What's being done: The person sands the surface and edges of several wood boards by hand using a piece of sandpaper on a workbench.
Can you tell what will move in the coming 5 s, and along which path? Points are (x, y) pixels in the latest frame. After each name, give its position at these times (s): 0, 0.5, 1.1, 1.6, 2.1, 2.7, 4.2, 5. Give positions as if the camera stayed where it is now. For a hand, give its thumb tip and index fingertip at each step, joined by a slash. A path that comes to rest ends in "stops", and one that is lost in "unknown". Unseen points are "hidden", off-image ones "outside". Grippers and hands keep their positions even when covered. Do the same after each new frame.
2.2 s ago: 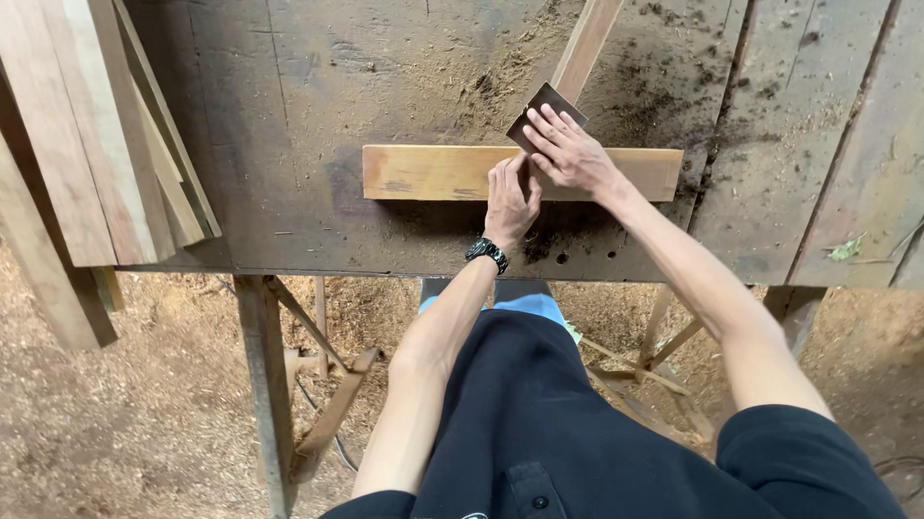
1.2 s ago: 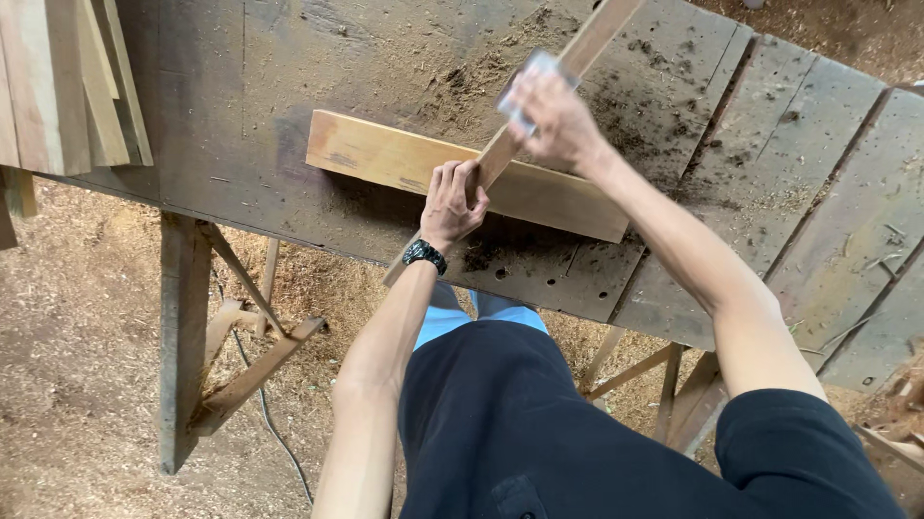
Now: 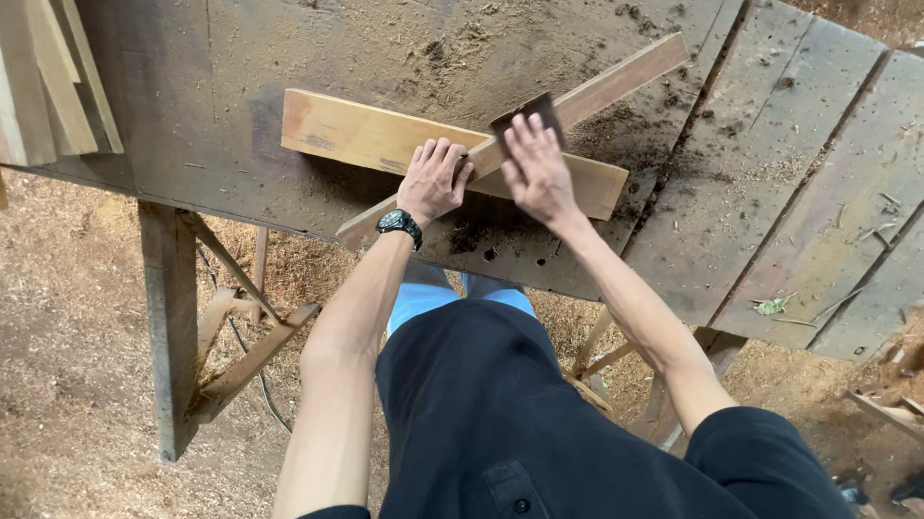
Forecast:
dark sandpaper piece: (525, 124) (584, 88) (584, 79) (585, 76) (581, 88) (634, 61) (580, 85) (600, 63)
right hand: (513, 157)/(519, 119) (557, 119)/(566, 93) (603, 96)/(580, 93) (612, 89)/(595, 95) (604, 96)/(573, 97) (640, 81)/(615, 85) (608, 90)/(583, 90) (591, 96)/(586, 76)

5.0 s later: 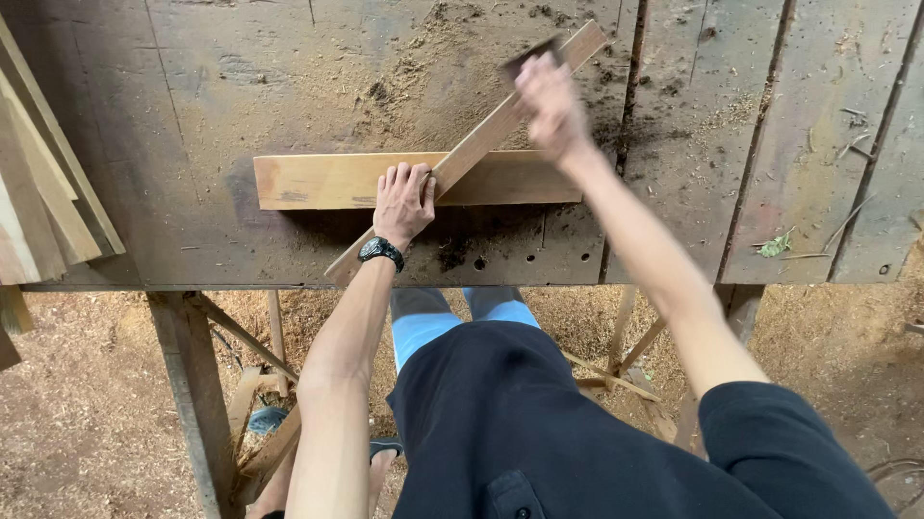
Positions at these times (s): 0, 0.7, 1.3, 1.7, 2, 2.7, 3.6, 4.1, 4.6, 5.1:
dark sandpaper piece: (533, 63) (468, 140) (533, 68) (442, 139) (495, 99) (455, 131) (501, 81) (458, 116) (442, 174) (442, 192)
narrow wooden board: (474, 147) (482, 143) (472, 145) (457, 154) (448, 169) (442, 173) (465, 145) (457, 152) (471, 139) (470, 139)
left hand: (432, 179)/(426, 170) (432, 181)/(429, 171) (407, 223)/(387, 193) (413, 226)/(395, 196) stops
right hand: (534, 94)/(525, 78) (485, 160)/(472, 135) (518, 94)/(522, 70) (460, 172)/(439, 147) (493, 126)/(481, 114) (454, 163)/(443, 138) (491, 116)/(481, 96) (475, 143)/(452, 131) (472, 184)/(440, 168) (456, 212)/(435, 191)

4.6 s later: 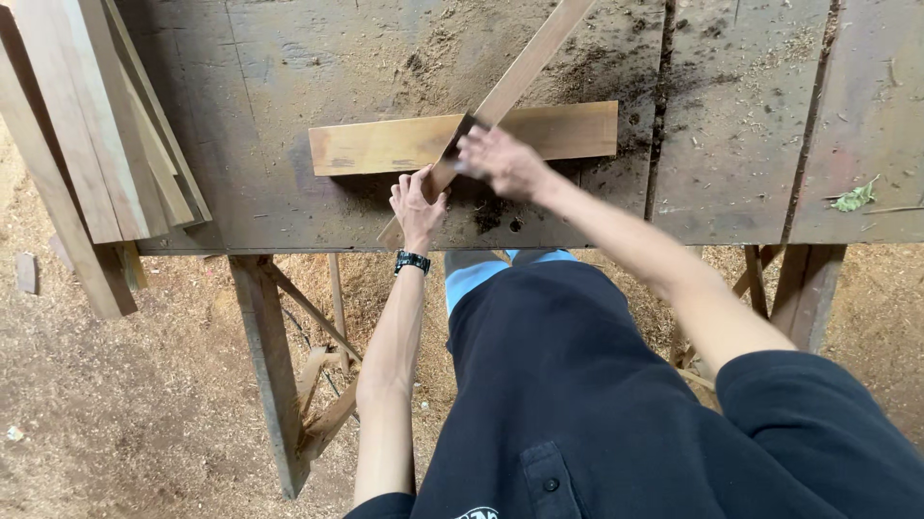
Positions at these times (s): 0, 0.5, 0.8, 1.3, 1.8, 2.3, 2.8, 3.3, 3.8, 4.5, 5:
dark sandpaper piece: (468, 141) (465, 157) (556, 25) (498, 78) (458, 157) (446, 161) (471, 141) (515, 68) (541, 3) (536, 22) (543, 115)
left hand: (445, 196)/(427, 167) (445, 197)/(427, 170) (449, 196)/(428, 171) (442, 200)/(421, 173) (438, 201)/(419, 175) (438, 204)/(417, 178) (454, 180)/(433, 142) stops
right hand: (496, 149)/(466, 136) (480, 175)/(458, 156) (546, 61)/(541, 35) (501, 121)/(482, 96) (477, 185)/(458, 160) (463, 181)/(446, 156) (471, 165)/(464, 138) (501, 105)/(504, 78) (527, 41)/(530, 12) (527, 59)/(528, 26) (541, 134)/(538, 111)

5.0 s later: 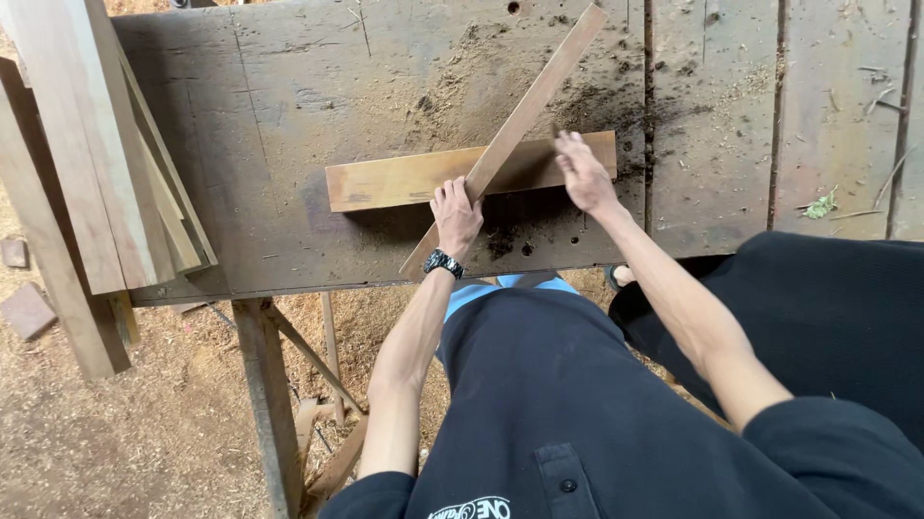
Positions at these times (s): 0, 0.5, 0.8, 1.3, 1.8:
dark sandpaper piece: (563, 144) (593, 217) (535, 178) (497, 191) (495, 147)
narrow wooden board: (507, 140) (520, 190) (494, 195) (498, 171) (496, 164)
left hand: (478, 202)/(461, 178) (474, 247)/(457, 228) (459, 243)/(457, 238) (463, 234)/(460, 229) (459, 231)/(456, 227)
right hand: (563, 160)/(557, 142) (597, 217)/(594, 212) (531, 207)/(529, 183) (512, 217)/(483, 199) (489, 181)/(483, 158)

